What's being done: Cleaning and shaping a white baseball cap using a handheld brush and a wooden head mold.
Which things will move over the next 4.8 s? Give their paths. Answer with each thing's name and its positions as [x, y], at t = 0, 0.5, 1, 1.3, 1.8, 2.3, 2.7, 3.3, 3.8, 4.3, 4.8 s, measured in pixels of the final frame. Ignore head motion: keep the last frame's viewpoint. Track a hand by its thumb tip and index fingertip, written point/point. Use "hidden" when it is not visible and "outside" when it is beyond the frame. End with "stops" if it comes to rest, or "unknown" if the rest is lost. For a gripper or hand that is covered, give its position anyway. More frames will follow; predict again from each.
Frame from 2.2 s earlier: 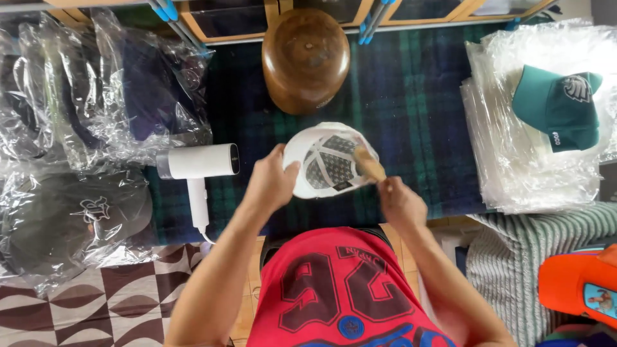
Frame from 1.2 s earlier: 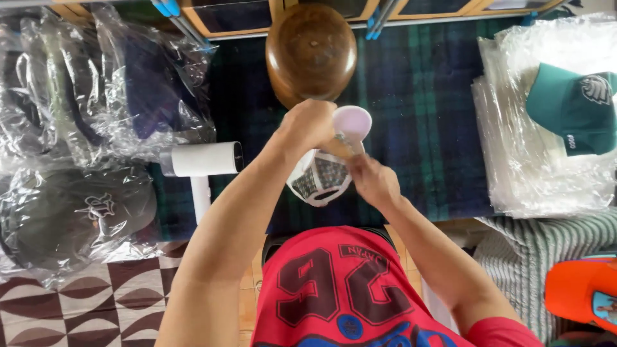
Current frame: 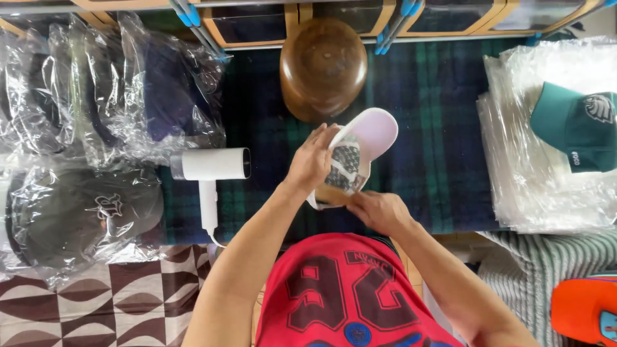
white mesh baseball cap: [351, 156] [350, 157] [351, 161] [338, 159] [352, 191] [355, 170] [346, 167] [340, 172] [335, 180] [329, 173] [337, 173]
wooden handheld brush: [335, 196] [345, 193] [349, 175] [379, 181] [402, 131] [427, 146] [413, 157] [338, 196] [379, 136] [403, 155] [409, 215]
left hand: [331, 145]/[338, 127] [341, 148]/[346, 132] [337, 154]/[337, 135] [316, 150]/[311, 132] [319, 187]/[305, 169] [325, 186]/[332, 180] [318, 194]/[294, 166] [303, 187]/[301, 182] [298, 191]/[296, 182] [292, 195]/[292, 186] [303, 206]/[304, 197]
right hand: [352, 210]/[357, 201] [360, 212]/[369, 207] [361, 194]/[366, 195] [394, 204]/[392, 205] [393, 157]/[403, 157] [432, 165]/[414, 179] [377, 191]/[393, 185] [352, 213]/[368, 212] [383, 160]/[397, 168] [394, 168]/[407, 161] [375, 138]/[367, 133]

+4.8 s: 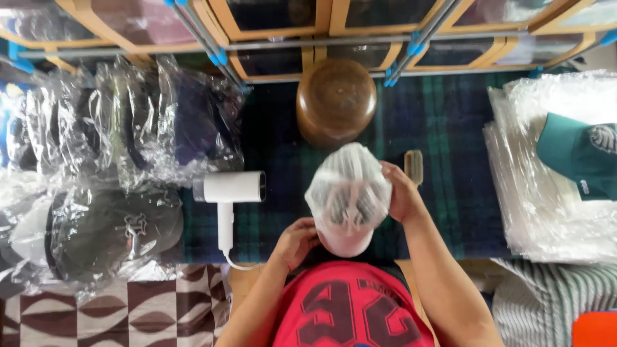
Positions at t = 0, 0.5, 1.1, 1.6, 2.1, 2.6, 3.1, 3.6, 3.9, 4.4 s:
white mesh baseball cap: [348, 198] [339, 145] [344, 144] [344, 180] [342, 189] [340, 192] [338, 194] [344, 193] stops
brown wooden head mold: [335, 101] [335, 101] [343, 128] [344, 168] [341, 184] stops
left hand: [315, 227]/[316, 219] [301, 144]/[301, 125] [304, 115]/[311, 106] [304, 144]/[312, 143] [312, 216]/[302, 199] [305, 183]/[298, 160] [321, 141]/[330, 142] [308, 155]/[312, 152] [306, 157]/[311, 149] [312, 149]/[316, 143]
right hand: [384, 168]/[377, 163] [371, 131]/[377, 116] [377, 98]/[373, 98] [375, 135]/[367, 143] [372, 214]/[378, 194] [393, 180]/[390, 162] [355, 138]/[344, 138] [375, 155]/[372, 147] [378, 158]/[374, 149] [378, 157]/[374, 155]

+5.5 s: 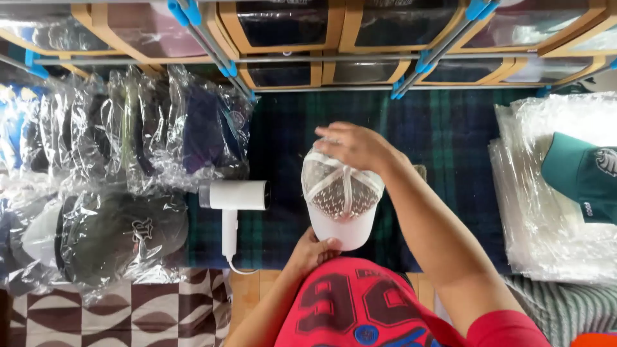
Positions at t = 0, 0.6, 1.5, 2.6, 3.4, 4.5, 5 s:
white mesh baseball cap: [342, 196] [341, 190] [352, 191] [353, 181] [354, 181] stops
wooden handheld brush: [420, 173] [395, 168] [359, 161] [360, 121] [365, 135] [392, 181] [389, 186]
left hand: [338, 239]/[332, 228] [325, 237]/[299, 213] [361, 186]/[344, 160] [363, 192]/[349, 167] [359, 189]/[346, 166] [351, 175]/[340, 151] [353, 176]/[344, 152]
right hand: [323, 147]/[319, 135] [373, 114]/[365, 105] [385, 189]/[379, 171] [382, 129]/[373, 123] [390, 161]/[384, 146] [395, 207]/[391, 214] [390, 216]/[381, 217]

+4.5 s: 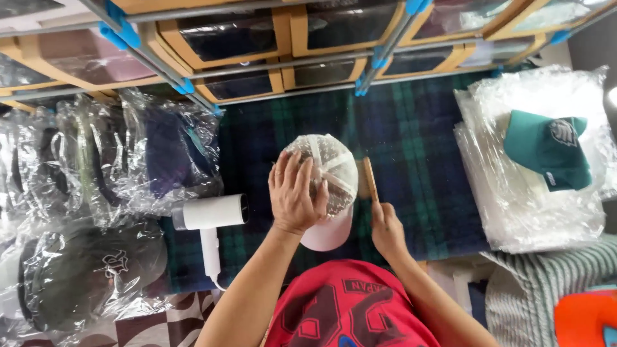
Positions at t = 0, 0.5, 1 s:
wooden handheld brush: [368, 180] [366, 187] [370, 165]
right hand: [377, 205]/[374, 212] [373, 215]/[365, 216] [378, 195]/[384, 190]

